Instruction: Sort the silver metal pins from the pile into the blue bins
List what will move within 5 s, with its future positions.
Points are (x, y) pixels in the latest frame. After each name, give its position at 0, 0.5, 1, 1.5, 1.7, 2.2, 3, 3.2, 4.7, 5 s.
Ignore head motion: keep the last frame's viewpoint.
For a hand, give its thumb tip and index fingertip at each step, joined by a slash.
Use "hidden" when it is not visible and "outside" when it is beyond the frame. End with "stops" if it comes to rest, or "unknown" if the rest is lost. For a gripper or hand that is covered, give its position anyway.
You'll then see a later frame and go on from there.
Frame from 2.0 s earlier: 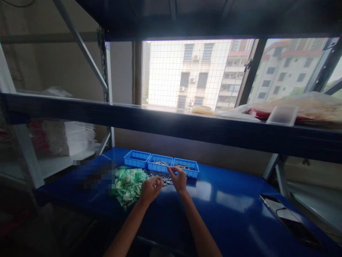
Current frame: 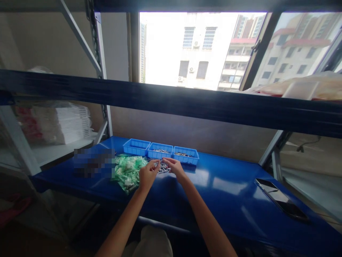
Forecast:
silver metal pin: (161, 160) (160, 161) (159, 163) (172, 154) (166, 151) hidden hidden hidden hidden hidden
right hand: (163, 160)/(162, 158) (161, 165)/(159, 164) (161, 162)/(160, 164) (172, 152)/(170, 153) (167, 152)/(167, 148) (166, 164)/(168, 164) (166, 161)/(167, 163) (165, 160)/(166, 161) (163, 159)/(161, 156) (161, 161)/(160, 156)

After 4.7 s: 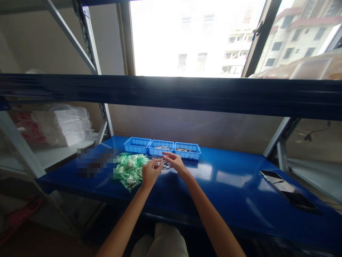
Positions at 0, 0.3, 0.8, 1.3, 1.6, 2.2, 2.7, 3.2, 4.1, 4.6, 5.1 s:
left hand: (163, 162)/(162, 160) (163, 162)/(162, 160) (162, 160)/(161, 159) (166, 163)/(164, 163) (163, 161)/(162, 161) (162, 161)/(160, 160) (164, 162)/(162, 163) (166, 163)/(165, 163) (171, 169)/(168, 177) (163, 162)/(163, 170) (164, 163)/(162, 172)
right hand: (164, 156)/(162, 153) (162, 159)/(161, 154) (162, 155)/(159, 163) (166, 152)/(166, 160) (166, 152)/(164, 157) (164, 153)/(161, 154) (161, 158)/(158, 159) (166, 152)/(164, 155) (167, 151)/(167, 146) (167, 161)/(168, 161) (170, 156)/(169, 157)

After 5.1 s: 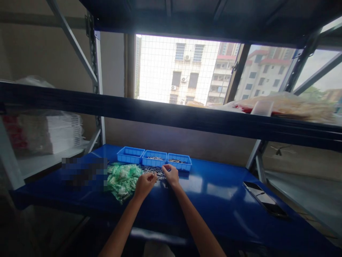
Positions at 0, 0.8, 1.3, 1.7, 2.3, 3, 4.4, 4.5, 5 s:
silver metal pin: (162, 167) (157, 168) (157, 167) (155, 168) (155, 168) (158, 169) (165, 176) (165, 175) (160, 173)
left hand: (157, 174)/(155, 183) (156, 172)/(157, 177) (155, 171)/(155, 173) (153, 170)/(153, 171) (155, 172)/(153, 172) (157, 174)/(157, 175) (161, 179)/(163, 178) (161, 178)/(162, 178) (159, 172)/(158, 171)
right hand: (163, 167)/(162, 168) (158, 165)/(157, 168) (158, 165)/(157, 168) (157, 166)/(155, 169) (156, 165)/(154, 170) (158, 165)/(157, 168) (167, 172)/(165, 177) (167, 172)/(165, 177) (165, 174)/(160, 176)

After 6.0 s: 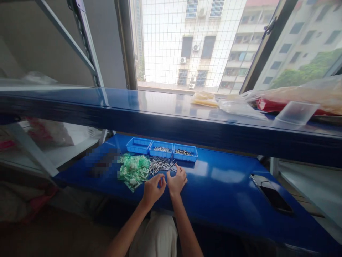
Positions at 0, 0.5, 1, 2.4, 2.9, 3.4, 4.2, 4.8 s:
silver metal pin: hidden (170, 169) (163, 172) (160, 171) (164, 170) (164, 171) (164, 169) (158, 174)
left hand: (164, 179)/(166, 178) (160, 173)/(163, 177) (159, 173)/(160, 167) (162, 175)/(162, 171) (162, 174)/(160, 171) (165, 176)/(161, 175) (162, 175)/(160, 172) (158, 170)/(158, 169)
right hand: (172, 171)/(176, 164) (170, 171)/(170, 167) (165, 172)/(165, 168) (162, 172)/(161, 170) (167, 167)/(165, 169) (166, 167)/(164, 166) (168, 168)/(165, 169) (158, 176)/(157, 178)

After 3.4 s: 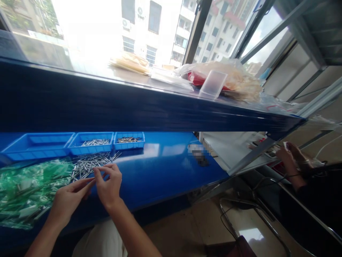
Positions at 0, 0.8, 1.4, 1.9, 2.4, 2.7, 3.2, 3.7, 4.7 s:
silver metal pin: (95, 175) (95, 173) (85, 182) (80, 184) (93, 178) (93, 165) (85, 146) hidden hidden
left hand: (96, 182)/(94, 181) (91, 181)/(91, 178) (83, 178)/(87, 175) (78, 184)/(84, 183) (90, 183)/(95, 183) (78, 183)/(92, 181) (80, 184)/(97, 184) (74, 186)/(95, 192) (91, 172)/(100, 181)
right hand: (95, 169)/(94, 168) (101, 170)/(99, 171) (85, 185)/(86, 188) (86, 184)/(86, 185) (92, 179)/(93, 180) (92, 167)/(93, 166) (84, 151)/(88, 147) (103, 178)/(109, 164) (103, 162)/(101, 161)

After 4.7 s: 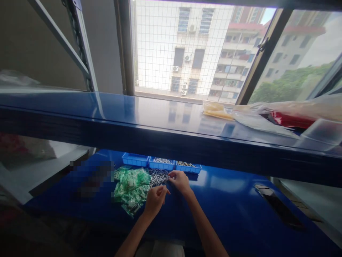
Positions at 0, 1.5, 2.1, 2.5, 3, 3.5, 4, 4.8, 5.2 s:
silver metal pin: (168, 177) (167, 163) (168, 164) (170, 160) hidden hidden hidden hidden hidden
silver metal pin: hidden hidden hidden hidden hidden hidden (167, 176) (166, 170) (166, 167)
left hand: (166, 185)/(169, 195) (165, 166)/(166, 165) (167, 169)/(167, 166) (164, 165)/(163, 162) (159, 164)/(161, 163) (159, 167)/(161, 167) (161, 170)/(164, 170) (163, 170)/(165, 168) (167, 170)/(167, 165)
right hand: (169, 178)/(167, 177) (168, 161)/(167, 163) (168, 161)/(165, 163) (171, 160)/(170, 160) (172, 162)/(170, 160) (176, 181)/(174, 174) (169, 178)/(169, 177) (168, 171)/(168, 171) (167, 170)/(167, 169)

